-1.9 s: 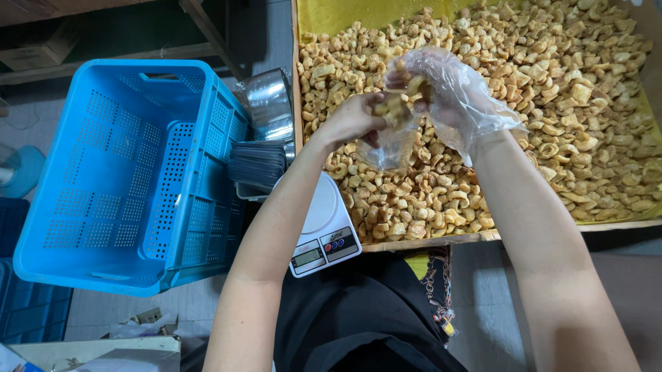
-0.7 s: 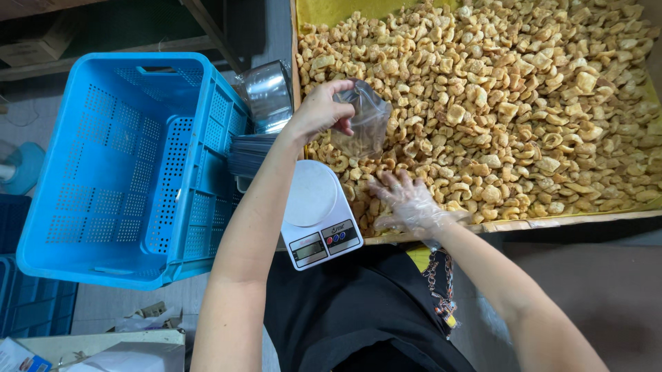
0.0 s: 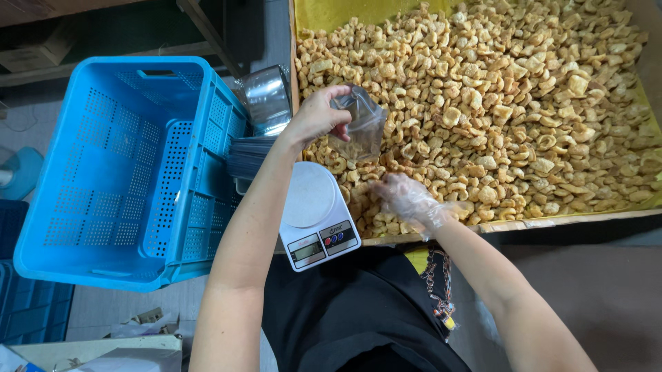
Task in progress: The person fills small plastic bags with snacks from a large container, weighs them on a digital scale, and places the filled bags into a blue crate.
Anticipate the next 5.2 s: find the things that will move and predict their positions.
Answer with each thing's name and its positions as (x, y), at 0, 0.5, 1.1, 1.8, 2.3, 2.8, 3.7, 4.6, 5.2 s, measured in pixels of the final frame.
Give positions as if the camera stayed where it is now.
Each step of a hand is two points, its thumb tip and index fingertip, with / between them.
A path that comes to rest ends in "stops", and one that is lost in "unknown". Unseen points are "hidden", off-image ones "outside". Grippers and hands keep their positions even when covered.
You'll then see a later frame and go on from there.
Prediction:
clear plastic zip pouch: (360, 123) (378, 132) (383, 122) (385, 123) (367, 121) (361, 121) (360, 120) (378, 121) (368, 114)
handful of golden snacks: hidden (413, 59) (399, 66) hidden hidden hidden hidden hidden hidden
left hand: (347, 119)/(350, 89) (372, 126)/(374, 92) (383, 115)/(378, 84) (377, 118)/(380, 84) (357, 122)/(359, 89) (350, 125)/(350, 90) (347, 122)/(348, 86) (372, 115)/(371, 87) (357, 116)/(363, 83)
right hand: (386, 203)/(370, 183) (408, 43)/(416, 22) (395, 43)/(400, 25) (400, 54)/(396, 40) (412, 183)/(430, 146) (403, 184)/(425, 145) (421, 197)/(408, 187) (370, 88)/(363, 71) (427, 186)/(413, 168)

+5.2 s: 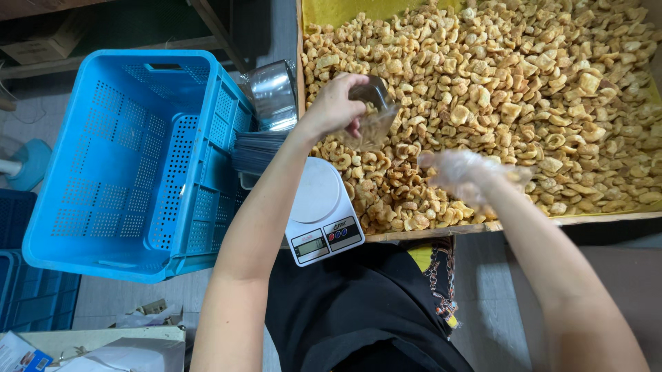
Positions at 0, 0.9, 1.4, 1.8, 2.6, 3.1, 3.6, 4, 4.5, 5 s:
clear plastic zip pouch: (373, 112) (375, 120) (375, 119) (387, 125) (371, 135) (341, 128) (329, 126) (349, 125) (384, 131) (354, 134)
left hand: (363, 114)/(369, 80) (364, 120)/(375, 92) (357, 117)/(368, 84) (371, 121)/(383, 92) (355, 123)/(369, 98) (320, 124)/(331, 93) (307, 125)/(318, 89) (330, 120)/(340, 86) (371, 120)/(382, 91) (334, 131)/(347, 96)
right hand: (432, 185)/(419, 167) (405, 194)/(396, 186) (417, 148)/(409, 142) (387, 106)/(377, 66) (410, 104)/(398, 90) (405, 141)/(399, 133) (370, 186)/(363, 177) (377, 187)/(373, 180) (392, 92)/(392, 73) (415, 102)/(416, 95)

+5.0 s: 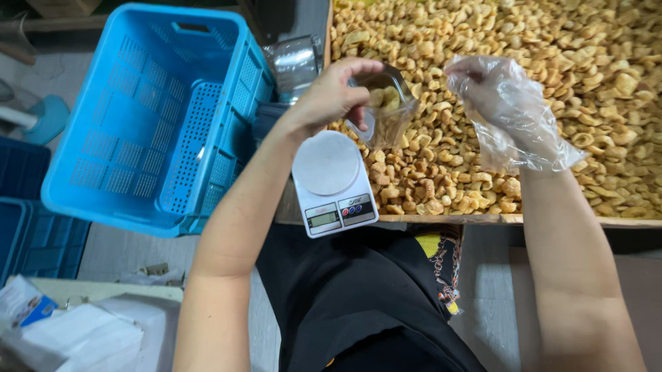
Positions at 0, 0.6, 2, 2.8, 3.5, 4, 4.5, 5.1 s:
clear plastic zip pouch: (383, 105) (308, 133) (307, 135) (307, 136) (339, 76) (358, 60) (324, 77) (338, 84)
left hand: (364, 100)/(379, 66) (290, 129)/(295, 92) (263, 128)/(184, 51) (297, 148)/(279, 91) (314, 34)/(291, 43) (368, 108)/(317, 41) (344, 122)/(300, 68) (350, 129)/(306, 68)
right hand: (449, 78)/(450, 71) (378, 125)/(377, 111) (401, 161)/(401, 152) (403, 164)/(402, 155) (384, 145)/(376, 141) (396, 122)/(382, 112) (431, 161)/(429, 154) (412, 184)/(409, 172)

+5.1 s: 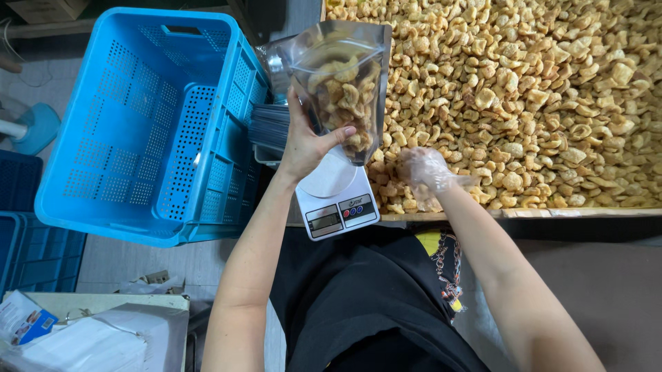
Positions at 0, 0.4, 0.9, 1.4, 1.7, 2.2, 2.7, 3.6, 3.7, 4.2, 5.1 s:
clear plastic zip pouch: (340, 88) (345, 90) (389, 98) (369, 86) (384, 93) (380, 87) (376, 97) (349, 238) (352, 251) stops
left hand: (354, 133)/(307, 72) (354, 132)/(308, 71) (385, 144)/(347, 74) (373, 134)/(327, 65) (384, 141)/(340, 70) (355, 61)/(348, 34) (380, 90)/(368, 50) (355, 185)/(337, 177) (351, 206)/(338, 197) (332, 208)/(337, 182) (310, 205)/(303, 203)
right hand: (415, 185)/(411, 173) (398, 154)/(394, 158) (412, 50)/(403, 24) (422, 154)/(416, 142) (406, 142)/(386, 140) (406, 136)/(390, 132) (399, 141)/(383, 136) (371, 178)/(366, 165) (371, 204)/(372, 193) (352, 204)/(351, 198) (389, 201)/(369, 193)

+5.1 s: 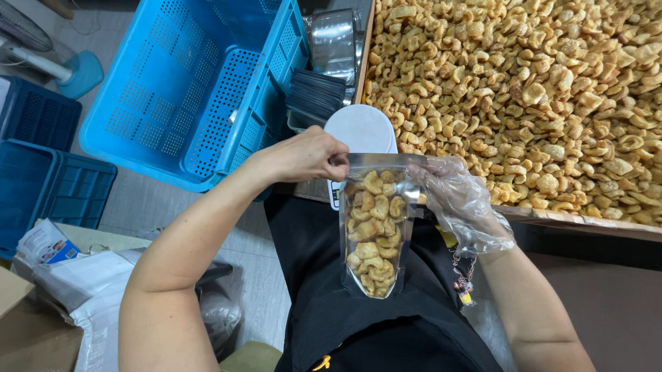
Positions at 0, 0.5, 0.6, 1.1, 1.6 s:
clear plastic zip pouch: (376, 225) (342, 176) (318, 152) (145, 75) (225, 141)
left hand: (342, 171)/(335, 168) (319, 141)/(332, 141) (294, 119)/(309, 108) (123, 64)/(121, 47) (219, 145)/(218, 145)
right hand: (420, 176)/(402, 166) (360, 126)/(354, 124) (331, 97)/(321, 84) (150, 30)/(143, 27) (222, 116)/(215, 122)

